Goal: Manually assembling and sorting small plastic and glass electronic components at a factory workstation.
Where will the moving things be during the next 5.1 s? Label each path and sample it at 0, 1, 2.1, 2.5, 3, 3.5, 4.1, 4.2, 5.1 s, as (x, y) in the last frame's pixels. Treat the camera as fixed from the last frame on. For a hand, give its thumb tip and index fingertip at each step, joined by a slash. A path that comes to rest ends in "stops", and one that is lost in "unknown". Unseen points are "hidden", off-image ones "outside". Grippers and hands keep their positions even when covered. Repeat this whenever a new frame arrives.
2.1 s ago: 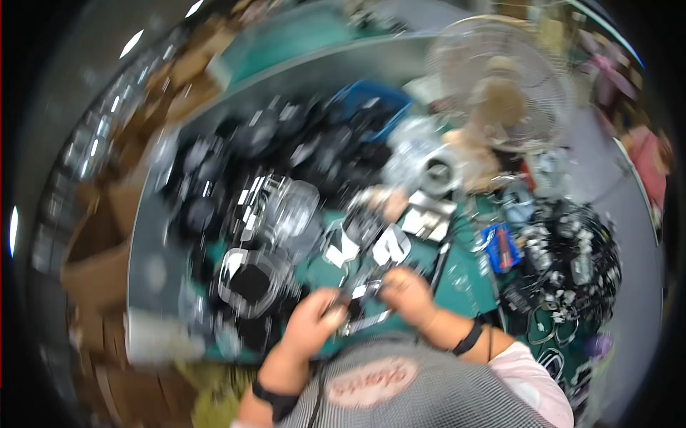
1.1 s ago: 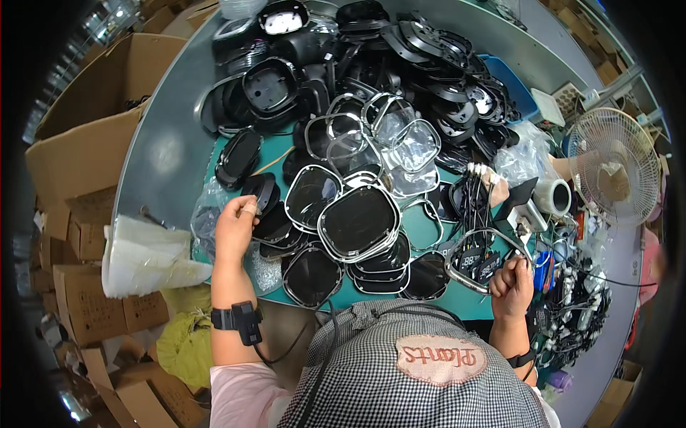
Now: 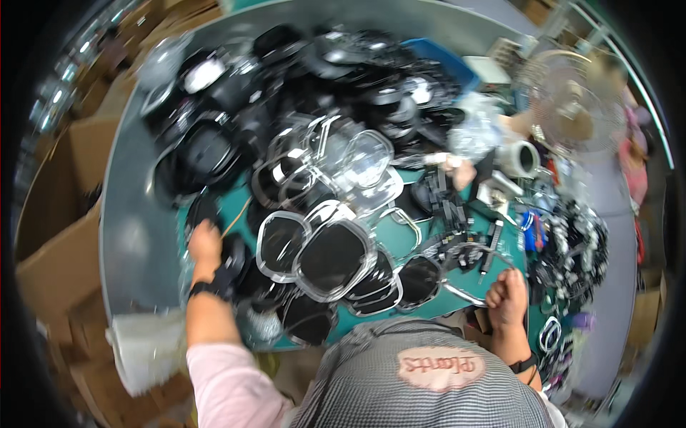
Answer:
chrome bezel ring: (475, 274) (474, 263) (483, 287) (494, 259) (517, 244) (516, 246) (528, 249) (528, 251) (518, 241)
dark tinted display lens: (203, 214) (463, 266) (468, 287) (474, 259) (504, 241) (505, 244) (522, 249) (522, 251) (530, 255)
left hand: (214, 228)/(210, 226) (454, 318)/(463, 304) (436, 255)/(451, 256) (445, 239)/(439, 241) (495, 225)/(485, 225) (498, 219)/(486, 221) (507, 228)/(511, 229) (505, 231)/(511, 231) (498, 229)/(490, 228)
right hand: (516, 271)/(505, 279) (504, 240)/(479, 239) (477, 288)/(475, 270) (505, 261)/(510, 250) (524, 233)/(518, 227) (519, 238)/(511, 235) (531, 242)/(521, 238) (530, 243)/(520, 238) (540, 244)/(534, 241)

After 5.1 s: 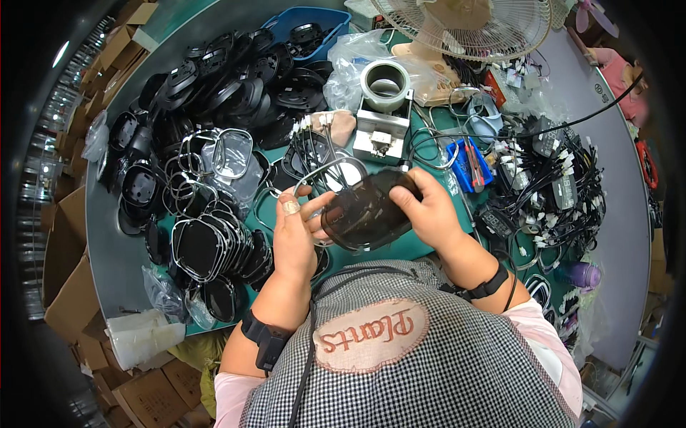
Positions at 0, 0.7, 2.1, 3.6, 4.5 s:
chrome bezel ring: (330, 198) (349, 215) (229, 259) (200, 255) (200, 255)
dark tinted display lens: (371, 211) (349, 217) (228, 257) (199, 256) (199, 256)
chrome bezel ring: hidden hidden hidden (177, 192) (251, 176)
left hand: (281, 192)/(306, 189) (323, 210)/(323, 198) (221, 284)/(219, 281) (169, 193)/(171, 191) (152, 240)/(142, 246)
right hand: (392, 191)/(392, 187) (383, 192)/(388, 182) (252, 244)/(270, 241) (192, 200)/(204, 197) (260, 170)/(261, 177)

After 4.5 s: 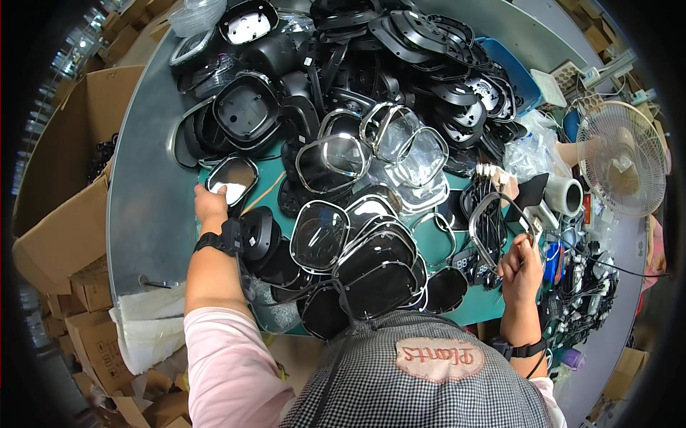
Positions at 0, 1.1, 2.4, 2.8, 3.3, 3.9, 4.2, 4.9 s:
chrome bezel ring: (502, 230) (501, 280) (508, 304) (527, 305) (508, 305) (489, 292) (450, 287) (368, 283)
dark tinted display lens: (232, 180) (459, 289) (523, 307) (523, 300) (506, 302) (488, 291) (449, 287) (368, 283)
left hand: (221, 188)/(199, 188) (426, 261)/(429, 240) (475, 280)/(480, 279) (494, 284)/(511, 274) (491, 292)/(489, 281) (459, 292)/(448, 288) (417, 291)/(403, 296) (313, 400)/(315, 398)
right hand: (528, 240)/(517, 241) (530, 258)/(505, 243) (545, 286)/(540, 283) (537, 273)/(527, 270) (520, 283)/(509, 273) (501, 277)/(510, 281) (469, 274)/(473, 262) (462, 207)/(468, 181)

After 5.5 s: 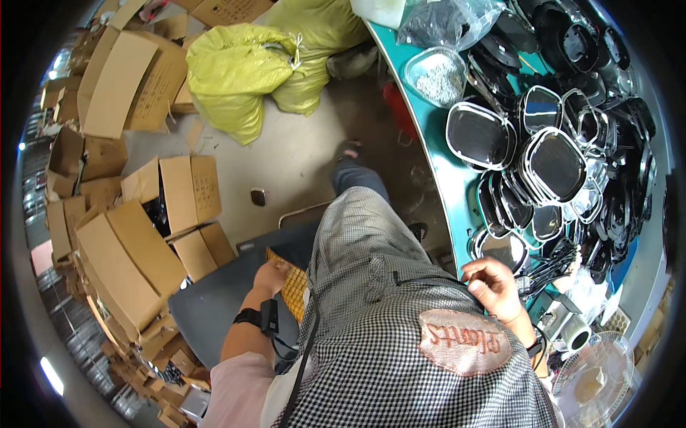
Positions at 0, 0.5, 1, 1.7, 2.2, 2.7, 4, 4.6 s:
dark lens with chrome rim: (258, 197) (258, 197) (258, 197) (258, 197) (258, 197) (264, 202) (251, 266) (430, 257)
left hand: (283, 264)/(281, 266) (226, 167)/(230, 172) (232, 223)/(243, 229) (266, 233)/(277, 260) (295, 236)/(301, 258) (303, 227)/(310, 247) (238, 260)/(262, 275) (447, 241)/(439, 217)
right hand: (468, 286)/(467, 272) (374, 137)/(374, 141) (224, 70)/(228, 76) (206, 200)/(208, 194) (257, 203)/(250, 204) (267, 199)/(259, 200) (242, 272)/(251, 261) (431, 285)/(411, 284)

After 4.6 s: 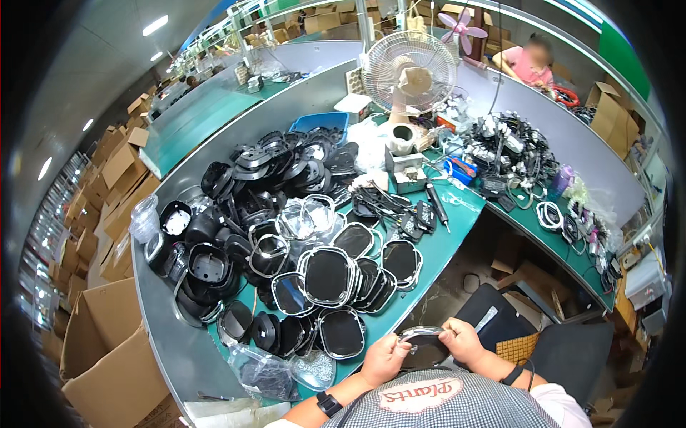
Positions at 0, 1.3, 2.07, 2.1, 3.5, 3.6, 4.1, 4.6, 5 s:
dark lens with chrome rim: (422, 347) (462, 209) (470, 182) (470, 182) (477, 179) (476, 182) (471, 198) (493, 168) (485, 170)
left hand: (409, 344)/(399, 350) (446, 208)/(440, 214) (463, 178)/(460, 181) (464, 177)/(461, 181) (470, 173)/(469, 178) (472, 173)/(470, 177) (463, 196)/(458, 193) (468, 161)/(472, 175) (475, 177)/(473, 180)
right hand: (437, 336)/(445, 336) (464, 201)/(467, 200) (481, 170)/(480, 173) (481, 169)/(480, 172) (483, 153)/(483, 164) (482, 156)/(484, 166) (491, 161)/(493, 173) (514, 140)/(511, 149) (500, 155)/(496, 149)

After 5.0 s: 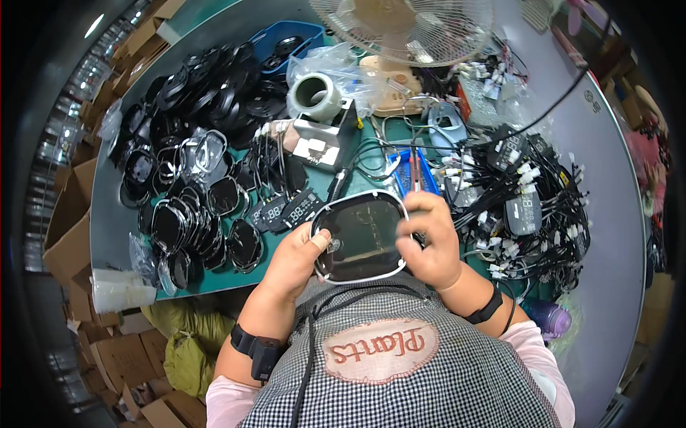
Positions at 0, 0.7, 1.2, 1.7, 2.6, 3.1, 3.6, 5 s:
dark lens with chrome rim: (360, 236) (294, 232) (233, 202) (170, 225) stops
chrome bezel ring: hidden (167, 177) (167, 177) (167, 177) (172, 179) (115, 187) (109, 245) (179, 322)
left hand: (328, 236)/(339, 232) (307, 238)/(308, 242) (234, 233)/(240, 230) (179, 262)/(184, 260) (158, 195)/(165, 190) (112, 192)/(113, 188) (101, 232)/(115, 233) (169, 307)/(177, 308)
right hand: (398, 241)/(405, 226) (348, 225)/(347, 219) (275, 200)/(283, 208) (273, 191)/(280, 194) (317, 193)/(323, 198) (308, 191)/(312, 196) (299, 193)/(304, 198) (203, 187)/(208, 181)

